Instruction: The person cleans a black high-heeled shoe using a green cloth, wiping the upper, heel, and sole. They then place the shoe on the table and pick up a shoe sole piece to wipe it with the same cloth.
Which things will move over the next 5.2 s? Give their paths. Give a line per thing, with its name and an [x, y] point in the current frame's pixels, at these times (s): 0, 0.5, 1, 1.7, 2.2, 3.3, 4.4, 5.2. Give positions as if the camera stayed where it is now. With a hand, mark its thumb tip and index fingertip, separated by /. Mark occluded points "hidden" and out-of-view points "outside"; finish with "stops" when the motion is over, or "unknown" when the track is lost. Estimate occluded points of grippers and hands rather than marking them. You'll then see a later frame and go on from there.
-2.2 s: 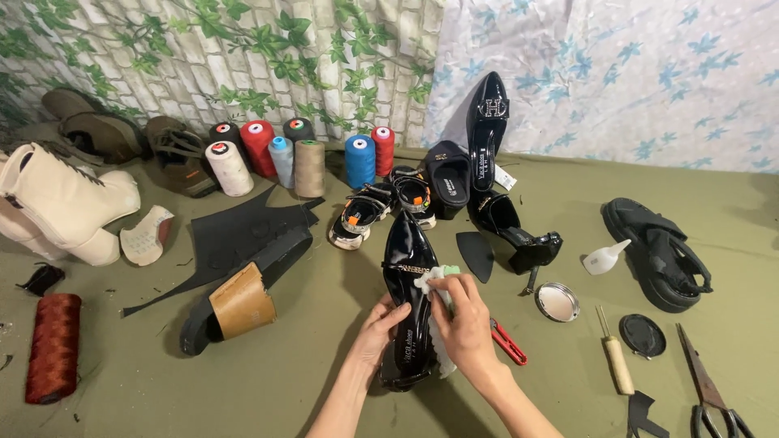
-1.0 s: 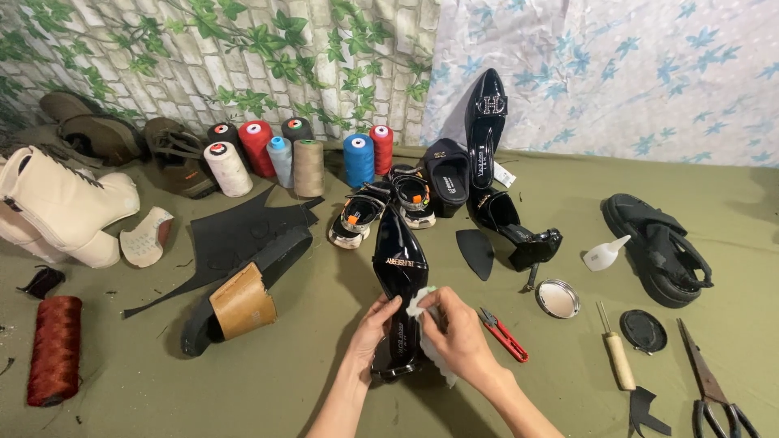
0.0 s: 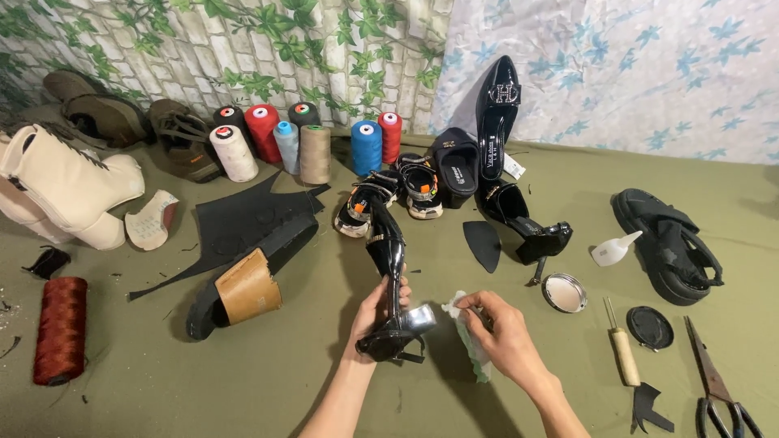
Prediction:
black patent ankle-strap high heel: [393, 286] [391, 279] [387, 278] [401, 283] [401, 268] [398, 279] [403, 283] [407, 285]
green cloth: [467, 332] [426, 318] [467, 342] [451, 374] [448, 345] [465, 330] [434, 309] [660, 381]
left hand: [388, 278]/[406, 268] [391, 278]/[391, 292] [383, 276]/[397, 282] [396, 280]/[415, 264] [391, 277]/[427, 265] [399, 291]/[421, 267] [408, 291]/[425, 275] [405, 292]/[429, 274]
right hand: [468, 314]/[458, 312] [423, 330]/[419, 324] [470, 309]/[467, 303] [436, 322]/[430, 306] [423, 324]/[445, 298] [457, 341]/[461, 329] [435, 327]/[428, 319] [668, 338]/[662, 328]

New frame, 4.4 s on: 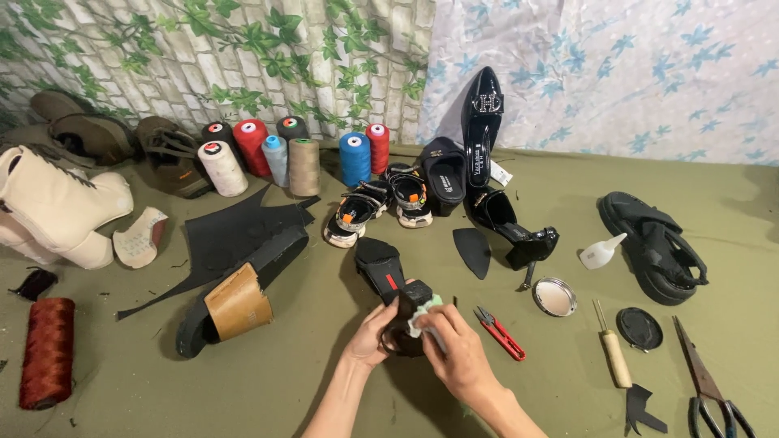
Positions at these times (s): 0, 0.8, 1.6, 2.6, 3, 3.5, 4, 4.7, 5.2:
green cloth: [425, 316] [652, 381] [663, 373] [445, 337] [394, 311] [391, 323] [387, 315] stops
left hand: [399, 299]/[416, 282] [396, 301]/[420, 282] [389, 303]/[423, 281] [394, 298]/[422, 281] [391, 293]/[422, 288] [385, 295]/[416, 298] [387, 295]/[413, 295] stops
right hand: [427, 334]/[419, 326] [657, 337]/[651, 327] [667, 329]/[660, 312] [449, 345]/[436, 335] [409, 328]/[391, 320] [405, 339]/[392, 338] [396, 332]/[379, 323] [400, 336]/[381, 331] [397, 336]/[375, 327]

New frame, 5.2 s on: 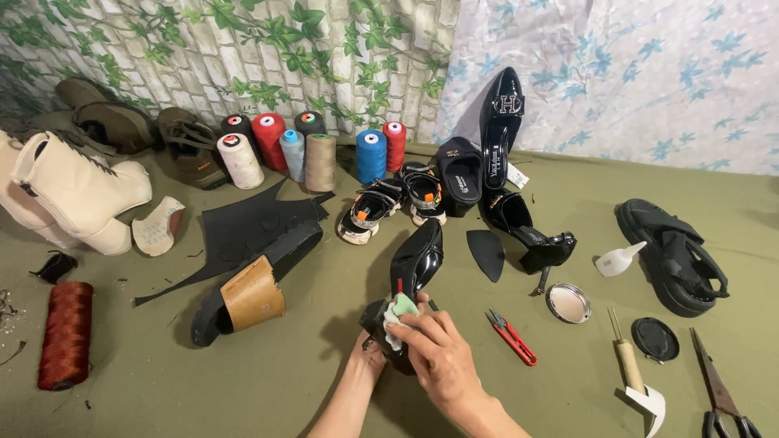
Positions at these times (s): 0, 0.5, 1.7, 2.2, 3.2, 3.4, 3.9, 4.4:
black patent ankle-strap high heel: [405, 290] [405, 289] [406, 302] [409, 306] [408, 309] [411, 311] [420, 306] [421, 300]
green cloth: [399, 318] [407, 324] [444, 267] [449, 268] [465, 240] [477, 235] [488, 319] [505, 314]
left hand: [400, 297]/[422, 297] [399, 297]/[422, 299] [399, 303]/[419, 319] [404, 309]/[424, 325] [397, 317]/[413, 333] [400, 324]/[416, 340] [415, 324]/[430, 328] [425, 317]/[438, 326]
right hand: [413, 336]/[391, 326] [415, 341]/[402, 338] [451, 296]/[434, 273] [460, 291]/[440, 275] [469, 271]/[460, 243] [479, 263]/[469, 236] [501, 311]/[503, 277] [477, 349]/[475, 332]

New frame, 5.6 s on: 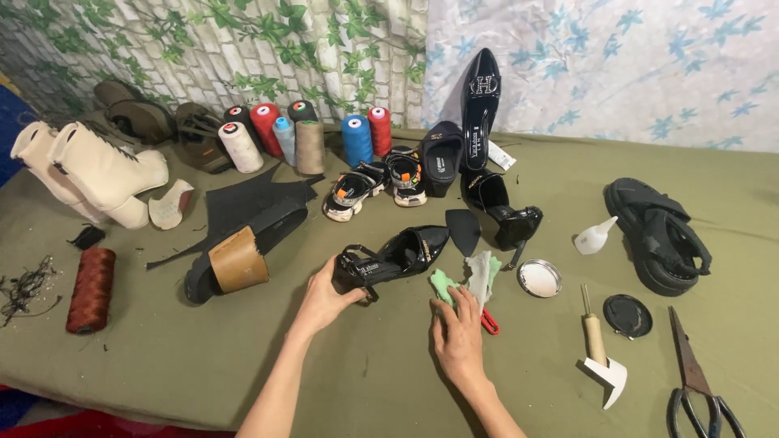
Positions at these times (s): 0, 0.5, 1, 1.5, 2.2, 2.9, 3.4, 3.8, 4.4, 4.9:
black patent ankle-strap high heel: [389, 259] [371, 252] [384, 262] [406, 263] [412, 260] [401, 266] [396, 265] [399, 265] [382, 241] [396, 235]
green cloth: [465, 281] [466, 282] [463, 283] [471, 310] [482, 349] stops
left hand: [364, 292]/[351, 256] [354, 264]/[352, 265] [379, 291]/[332, 259] [391, 303]/[367, 253] [393, 269]/[399, 267] [343, 301]/[351, 298] [379, 319]/[363, 281] [393, 300]/[373, 283] [376, 275]/[360, 262] [397, 271]/[374, 250]
right hand: [438, 317]/[434, 302] [439, 317]/[435, 301] [447, 309]/[446, 293] [488, 312]/[476, 302] [456, 336]/[457, 323] [433, 319]/[429, 300] [386, 320]/[392, 294] [422, 327]/[412, 320] [437, 337]/[425, 333] [494, 226]/[556, 195]

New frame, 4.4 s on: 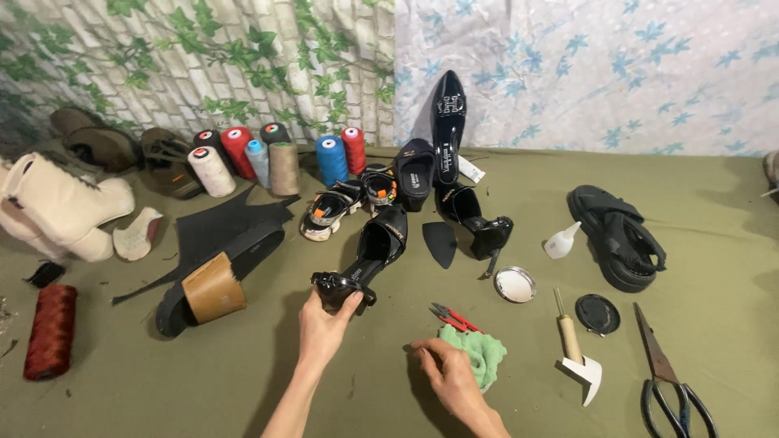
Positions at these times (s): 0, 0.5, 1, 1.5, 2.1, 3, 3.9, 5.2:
black patent ankle-strap high heel: [363, 260] [375, 253] [374, 255] [375, 256] [377, 253] [382, 258] stops
black patent ankle-strap high heel: [473, 220] [473, 220] [471, 213] [469, 187] [463, 161] [529, 108] [503, 139] [484, 131]
left hand: [358, 295]/[341, 283] [378, 289]/[354, 269] [374, 291]/[348, 268] [376, 290]/[348, 269] [378, 290]/[350, 269] [380, 293]/[357, 273] [382, 291]/[359, 275] [390, 291]/[358, 274]
right hand: [422, 352]/[410, 349] [470, 239]/[525, 207] [470, 229]/[509, 201] [465, 187]/[497, 173] [454, 160]/[469, 128] [518, 142]/[546, 150] [479, 190]/[511, 165] [469, 179]/[501, 152]

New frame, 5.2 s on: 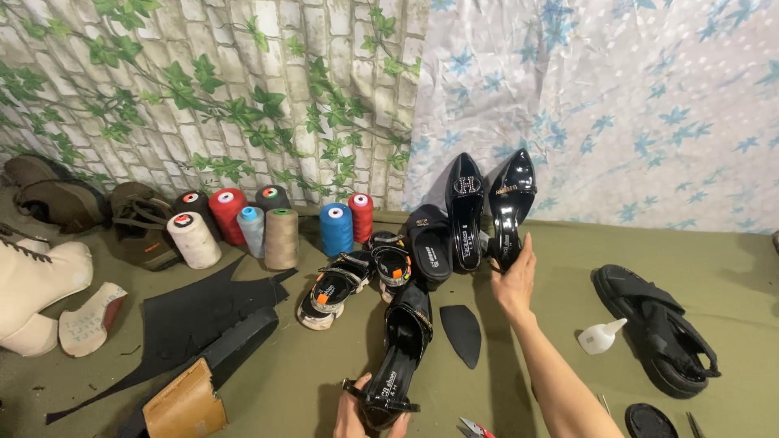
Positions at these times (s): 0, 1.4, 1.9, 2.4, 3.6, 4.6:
black patent ankle-strap high heel: [397, 358] [399, 357] [400, 357] [401, 357] [393, 367] [584, 280]
black pointed sole piece: [461, 333] [461, 333] [461, 333] [461, 333] [460, 359] [470, 361]
left hand: [408, 405]/[367, 379] [408, 410]/[369, 376] [405, 406]/[370, 378] [406, 409]/[371, 376] [393, 422]/[361, 392] [595, 317]/[558, 291]
right hand: [494, 262]/[530, 234] [507, 285]/[509, 246] [490, 281]/[514, 241] [501, 287]/[525, 244] [460, 419]/[461, 393] unknown

